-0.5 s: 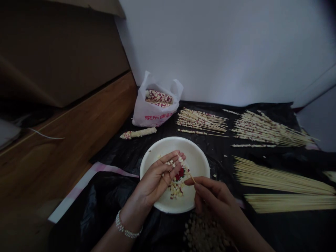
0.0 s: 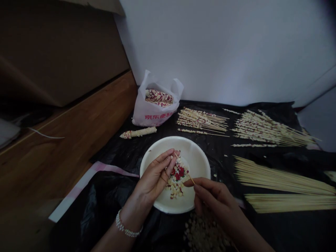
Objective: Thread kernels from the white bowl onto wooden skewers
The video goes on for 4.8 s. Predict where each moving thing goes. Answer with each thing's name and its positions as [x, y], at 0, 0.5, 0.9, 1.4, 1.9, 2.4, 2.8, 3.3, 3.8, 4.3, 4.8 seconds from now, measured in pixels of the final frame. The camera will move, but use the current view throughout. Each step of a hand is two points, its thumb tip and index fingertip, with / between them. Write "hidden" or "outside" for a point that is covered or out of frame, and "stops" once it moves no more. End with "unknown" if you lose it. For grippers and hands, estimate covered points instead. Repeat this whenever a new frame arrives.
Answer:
handful of corn kernels: [171, 161] [170, 161] [167, 165] [167, 166] stops
right hand: [193, 184]/[182, 184] [192, 185]/[181, 185] [191, 187]/[181, 189] [192, 187]/[181, 191] [191, 187]/[181, 188] [192, 188]/[181, 189] stops

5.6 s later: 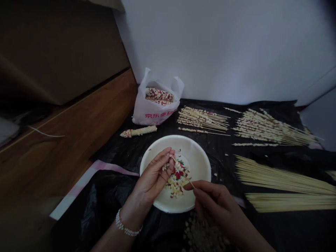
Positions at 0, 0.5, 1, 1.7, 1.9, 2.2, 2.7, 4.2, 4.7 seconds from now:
wooden skewer with kernels: [187, 178] [187, 179] [187, 178] [188, 178] [187, 177] [187, 176] [186, 174] [184, 181] [186, 162]
handful of corn kernels: [166, 167] [165, 167] [167, 168] [169, 171] [163, 166] [158, 161] [159, 162] [173, 167] [161, 161]
left hand: [170, 156]/[168, 149] [171, 157]/[169, 149] [172, 157]/[172, 148] [176, 160]/[175, 152] [169, 155]/[166, 147] [160, 151]/[156, 145] [159, 149]/[159, 144] [167, 152]/[170, 155] [159, 148]/[161, 145]
right hand: [192, 187]/[182, 190] [192, 188]/[182, 190] [192, 188]/[181, 190] [193, 187]/[182, 186] [194, 190]/[183, 183] [200, 193]/[192, 193] [203, 192]/[196, 184] [197, 199]/[187, 190] [214, 183]/[204, 172]

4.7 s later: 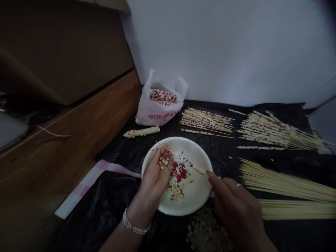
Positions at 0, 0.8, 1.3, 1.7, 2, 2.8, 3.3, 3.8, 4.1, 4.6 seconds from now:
wooden skewer with kernels: [190, 165] [209, 155] [212, 157] [220, 154] [218, 156] [202, 149] [207, 151] [255, 194] [246, 208] [248, 187]
white bowl: [177, 176] [177, 176] [177, 176] [177, 176] [177, 176] [177, 176] [177, 176] [177, 176] [182, 175] [180, 149]
handful of corn kernels: [164, 162] [176, 158] [173, 163] [185, 155] [182, 157] [185, 163] [180, 162] hidden hidden hidden
black plastic sheet: [164, 234] [164, 234] [164, 234] [164, 234] [164, 234] [164, 234] [164, 234] [164, 234] [164, 234] [180, 238]
left hand: [162, 149]/[164, 147] [181, 147]/[183, 146] [178, 149]/[181, 149] [191, 143]/[195, 143] [186, 143]/[192, 143] [193, 150]/[200, 147] [190, 157]/[193, 147] [198, 168]/[197, 168] [203, 233]/[181, 209] [191, 181]/[180, 185]
right hand: [218, 186]/[208, 175] [234, 168]/[228, 159] [238, 169]/[230, 160] [241, 166]/[234, 158] [241, 171]/[234, 155] [207, 159]/[201, 148] [214, 166]/[209, 152] [236, 198]/[233, 188] [238, 216]/[236, 213] [239, 186]/[242, 193]

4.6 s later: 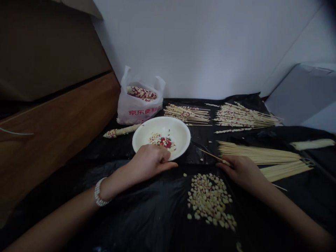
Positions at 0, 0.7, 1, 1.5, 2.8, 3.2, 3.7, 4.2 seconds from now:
wooden skewer with kernels: [226, 162] [225, 163] [224, 160] [221, 146] [193, 151] [206, 152] [181, 145] [179, 150]
white bowl: [162, 140] [162, 137] [162, 137] [162, 137] [166, 140] [163, 152] stops
handful of corn kernels: hidden hidden hidden hidden hidden [136, 137] [156, 148] [155, 151]
black plastic sheet: [158, 209] [158, 212] [152, 207] [156, 198] [154, 203] stops
left hand: [172, 163]/[161, 170] [114, 163]/[111, 165] [123, 151]/[118, 151] [121, 142]/[121, 139] [125, 128]/[122, 127] [140, 131]/[143, 124] [157, 147]/[164, 135] [159, 139]/[165, 138]
right hand: [218, 164]/[222, 170] [218, 165]/[222, 169] [217, 161]/[221, 166] [216, 148]/[221, 151] [184, 154]/[184, 155] [193, 157]/[189, 149] [190, 153]/[183, 143] [189, 157]/[181, 150]

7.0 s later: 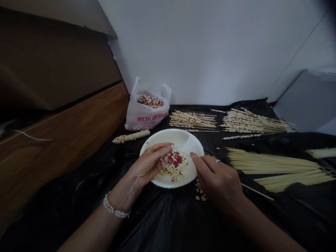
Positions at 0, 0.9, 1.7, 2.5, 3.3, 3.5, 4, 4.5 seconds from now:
left hand: [172, 148]/[172, 145] [180, 155]/[182, 151] [170, 149]/[173, 142] [170, 148]/[174, 142] [171, 149]/[172, 143] [172, 150]/[172, 144] [172, 150]/[173, 146] [174, 151]/[175, 147]

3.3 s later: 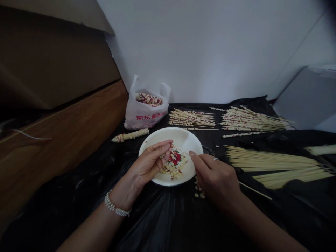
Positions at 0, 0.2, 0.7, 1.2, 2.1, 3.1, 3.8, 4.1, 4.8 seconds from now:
left hand: [170, 148]/[171, 141] [171, 148]/[171, 142] [171, 148]/[172, 144] [173, 149]/[174, 145] [170, 153]/[173, 141] [170, 147]/[171, 142] [171, 146]/[172, 141] [172, 148]/[173, 144] [172, 157]/[176, 142]

